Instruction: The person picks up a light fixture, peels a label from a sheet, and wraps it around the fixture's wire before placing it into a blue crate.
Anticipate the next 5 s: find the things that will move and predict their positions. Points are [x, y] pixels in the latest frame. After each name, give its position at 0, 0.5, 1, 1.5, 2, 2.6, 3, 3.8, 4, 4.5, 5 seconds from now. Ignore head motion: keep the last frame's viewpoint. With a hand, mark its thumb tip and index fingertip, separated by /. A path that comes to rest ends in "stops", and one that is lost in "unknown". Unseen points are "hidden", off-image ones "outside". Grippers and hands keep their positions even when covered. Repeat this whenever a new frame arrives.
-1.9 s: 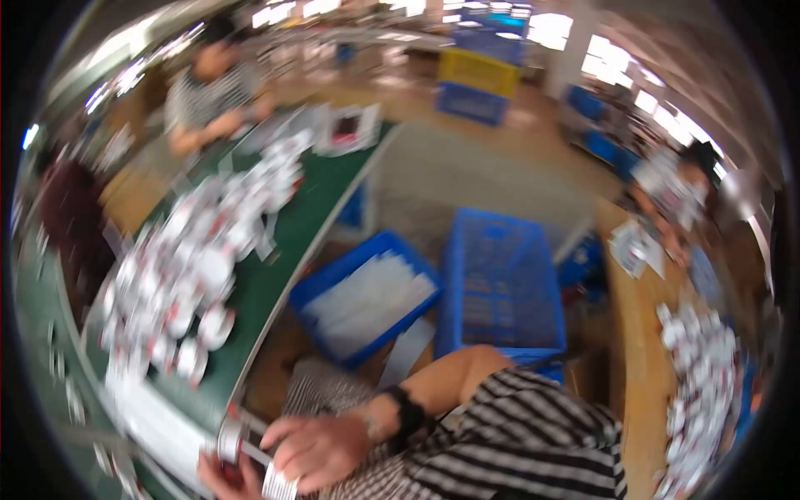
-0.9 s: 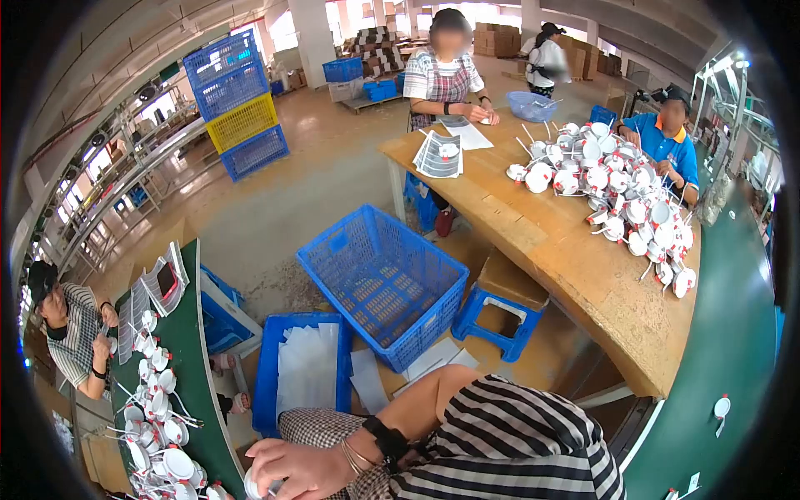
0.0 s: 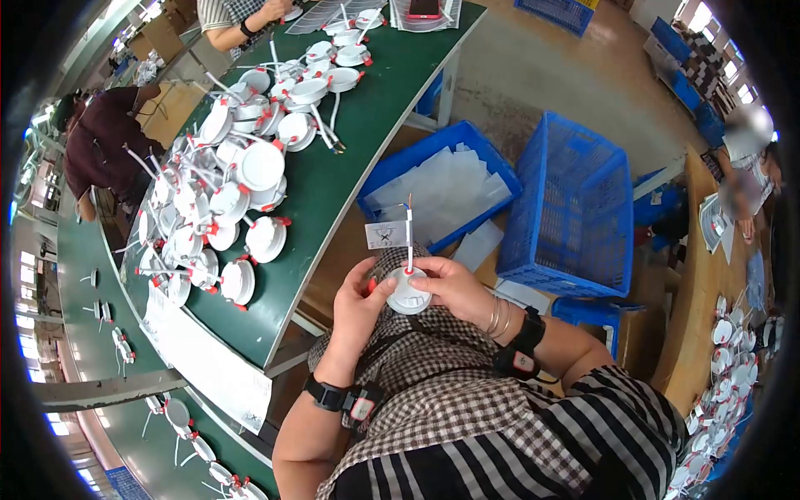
white round light fixture with red clips: [408, 290] [549, 242] hidden hidden hidden hidden hidden hidden hidden hidden hidden
white round light fixture with red clips: outside outside outside outside outside outside outside outside outside outside [295, 355]
small red-handled cutter tool: [371, 286] hidden hidden hidden hidden outside outside outside outside outside [176, 442]
left hand: [391, 282]/[374, 260] [348, 329]/[347, 325] [363, 329]/[355, 319] [356, 358]/[345, 358] [312, 421]/[313, 417] outside outside outside outside outside [172, 423]/[178, 421]
right hand: [413, 279]/[402, 265] [555, 234]/[554, 235] [540, 243]/[548, 245] [519, 263]/[527, 256] [491, 244]/[501, 235] [374, 288]/[372, 290] [326, 433]/[312, 436] [322, 478]/[312, 482] [325, 487]/[316, 492] outside [258, 370]/[256, 369]

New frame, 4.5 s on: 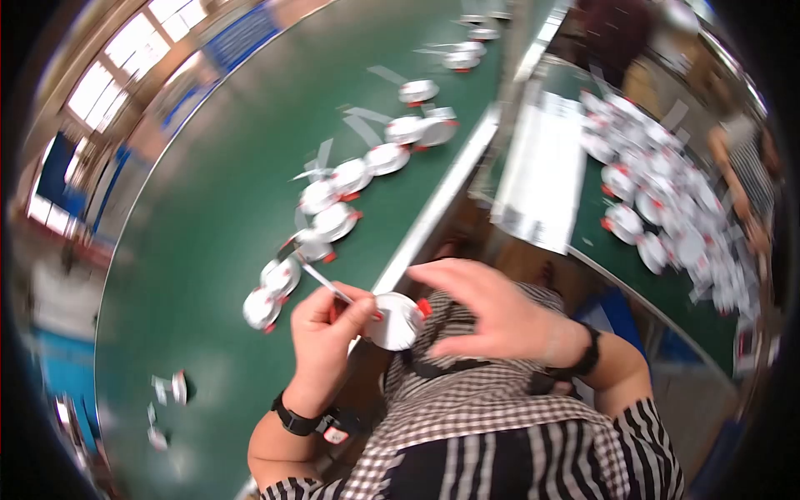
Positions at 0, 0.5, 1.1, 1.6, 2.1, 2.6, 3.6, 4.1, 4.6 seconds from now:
white round light fixture with red clips: [394, 321] [580, 295] [593, 228] [600, 224] stops
silver printed label strip: hidden hidden hidden [526, 193] [524, 193] [534, 183] [534, 271] [596, 302] hidden
small red-handled cutter tool: [378, 251] [523, 146] [508, 172] [498, 189] [511, 184] [530, 191] [495, 232] [570, 283] hidden
left hand: [367, 299]/[367, 300] [547, 149]/[547, 157] [488, 202]/[484, 200] [499, 190]/[494, 186] [508, 186]/[501, 182] [521, 193]/[514, 186] [504, 248]/[503, 228] [576, 284]/[573, 284] unknown
right hand: [437, 350]/[422, 270] [599, 271]/[593, 265] [608, 208]/[630, 183] [535, 210]/[541, 178] [533, 209]/[529, 186] [540, 187]/[536, 181] [562, 297]/[561, 300] [587, 299]/[583, 303] unknown

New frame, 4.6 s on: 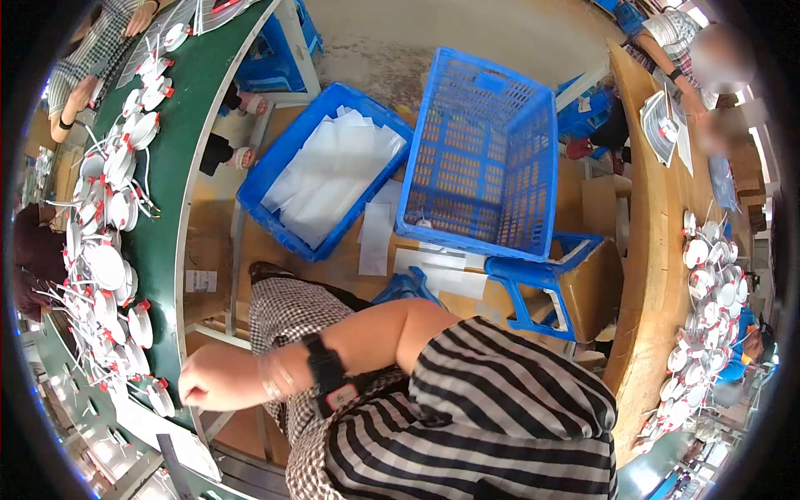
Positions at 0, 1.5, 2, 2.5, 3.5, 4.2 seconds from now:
white round light fixture with red clips: hidden hidden hidden [443, 86] [119, 320] [80, 131]
silver printed label strip: hidden hidden hidden [324, 116] [234, 463] [167, 434]
small red-handled cutter tool: hidden hidden hidden hidden [226, 493] [186, 476]

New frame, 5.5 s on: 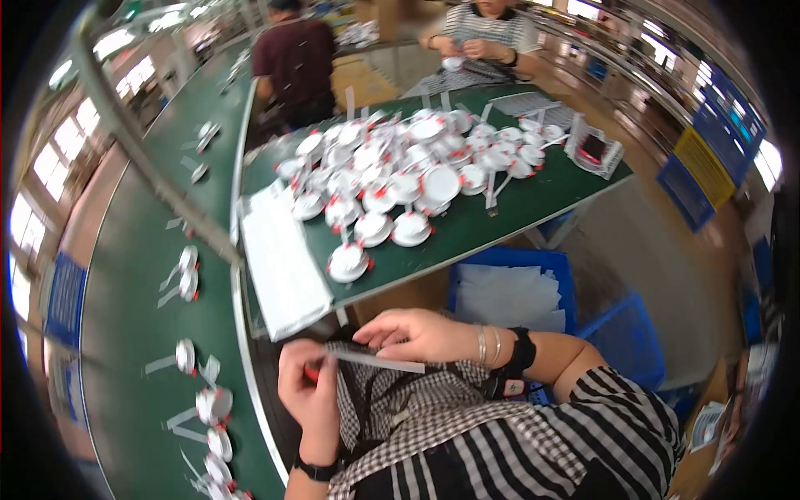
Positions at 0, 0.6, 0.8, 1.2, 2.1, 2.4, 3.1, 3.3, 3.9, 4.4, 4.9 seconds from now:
white round light fixture with red clips: [349, 262] [349, 262] [349, 262] [349, 262] [343, 263] [351, 266] [393, 370] [393, 358] [380, 363] stops
silver printed label strip: [375, 361] [337, 339] [333, 340] [267, 341] [295, 349] [301, 348] [367, 302] [342, 295] [365, 320] [358, 316] [359, 315]
small red-handled cutter tool: [312, 371] [260, 389] [271, 376] [247, 395] [253, 390] [256, 388] [303, 317] [276, 318] [321, 340] [314, 335] [315, 333]
left hand: [332, 357]/[324, 359] [268, 374]/[262, 362] [287, 364]/[281, 351] [252, 372]/[248, 376] [266, 372]/[263, 378] [270, 368]/[268, 374] [326, 308]/[326, 308] [294, 309]/[297, 311] [338, 328]/[338, 333] [332, 325]/[332, 328] [331, 322]/[332, 326]
right hand: [384, 360]/[360, 335] [344, 341]/[344, 338] [340, 333]/[340, 332] [296, 282]/[294, 277] [336, 238]/[346, 229] [339, 241]/[345, 234] [367, 346]/[356, 342] [373, 323]/[364, 319] [371, 332]/[364, 330] [365, 327]/[358, 328] [365, 323]/[358, 331]

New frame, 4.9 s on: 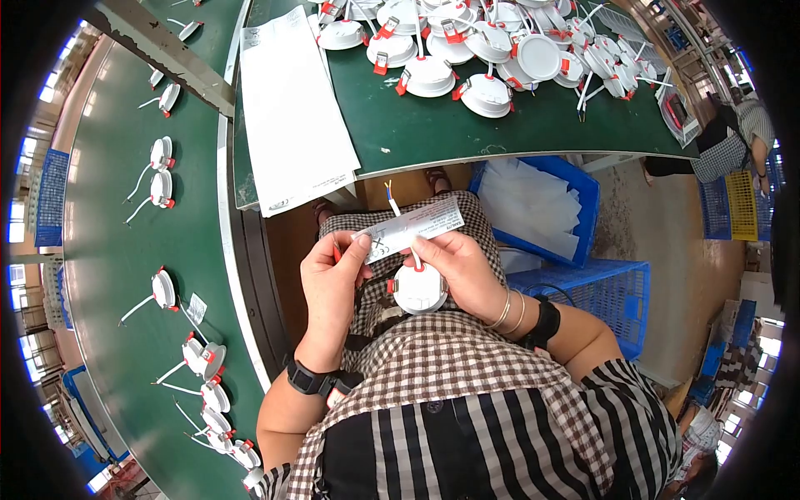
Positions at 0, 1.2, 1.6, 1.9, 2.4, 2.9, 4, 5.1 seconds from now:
white round light fixture with red clips: [419, 287] [410, 286] [409, 285] [406, 282] [402, 273] [393, 267] [397, 241] [389, 254]
silver printed label strip: [410, 229] [403, 221] [403, 221] [398, 220] [390, 215] [379, 212] [374, 208] [390, 200]
small red-handled cutter tool: [338, 252] [330, 246] [330, 243] [332, 244] [336, 237] [336, 233] [323, 222] [319, 222]
left hand: [365, 237]/[365, 241] [357, 229]/[356, 233] [356, 228]/[357, 232] [359, 228]/[357, 229] [361, 222]/[358, 224] [354, 222]/[349, 212] [353, 215]/[351, 212] [345, 210]/[344, 215]
right hand: [419, 243]/[403, 250] [404, 245]/[394, 235] [408, 229]/[395, 237] [410, 209]/[400, 221] [408, 195]/[400, 206] [404, 215]/[398, 203] [397, 215]/[400, 177] [395, 218]/[384, 206]

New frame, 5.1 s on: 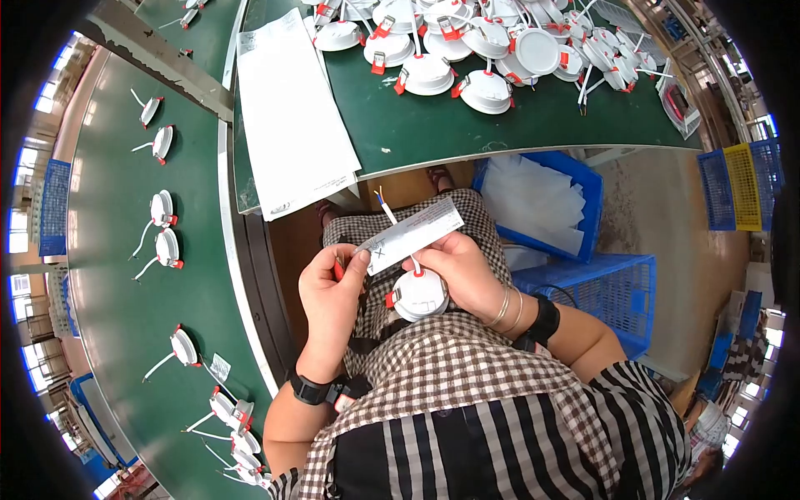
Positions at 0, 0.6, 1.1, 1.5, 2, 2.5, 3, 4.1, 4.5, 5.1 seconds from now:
white round light fixture with red clips: [419, 295] [417, 289] [416, 284] [415, 278] [417, 259] [409, 250] [403, 251] [405, 255] [404, 254] [404, 237]
silver printed label strip: [410, 235] [404, 227] [403, 225] [400, 217] [393, 201] [384, 202] [378, 201] [403, 189] [400, 188] [397, 171]
small red-handled cutter tool: [339, 269] [334, 261] [337, 255] [337, 248] [332, 235] [335, 227] [328, 222] [329, 221] [327, 219] [334, 205]
left hand: [364, 253]/[364, 257] [358, 246]/[356, 249] [360, 240]/[357, 243] [359, 234]/[354, 237] [357, 222]/[354, 220] [361, 216]/[337, 182] [359, 210]/[346, 193] [361, 208]/[356, 210] [356, 206]/[352, 205] [358, 190]/[352, 183]
right hand: [417, 253]/[404, 241] [415, 235]/[402, 238] [412, 219]/[402, 233] [410, 208]/[405, 229] [410, 211]/[437, 165] [403, 208]/[403, 193] [401, 206]/[401, 178] [400, 213]/[395, 204] [400, 210]/[394, 205] [407, 177]/[420, 151]

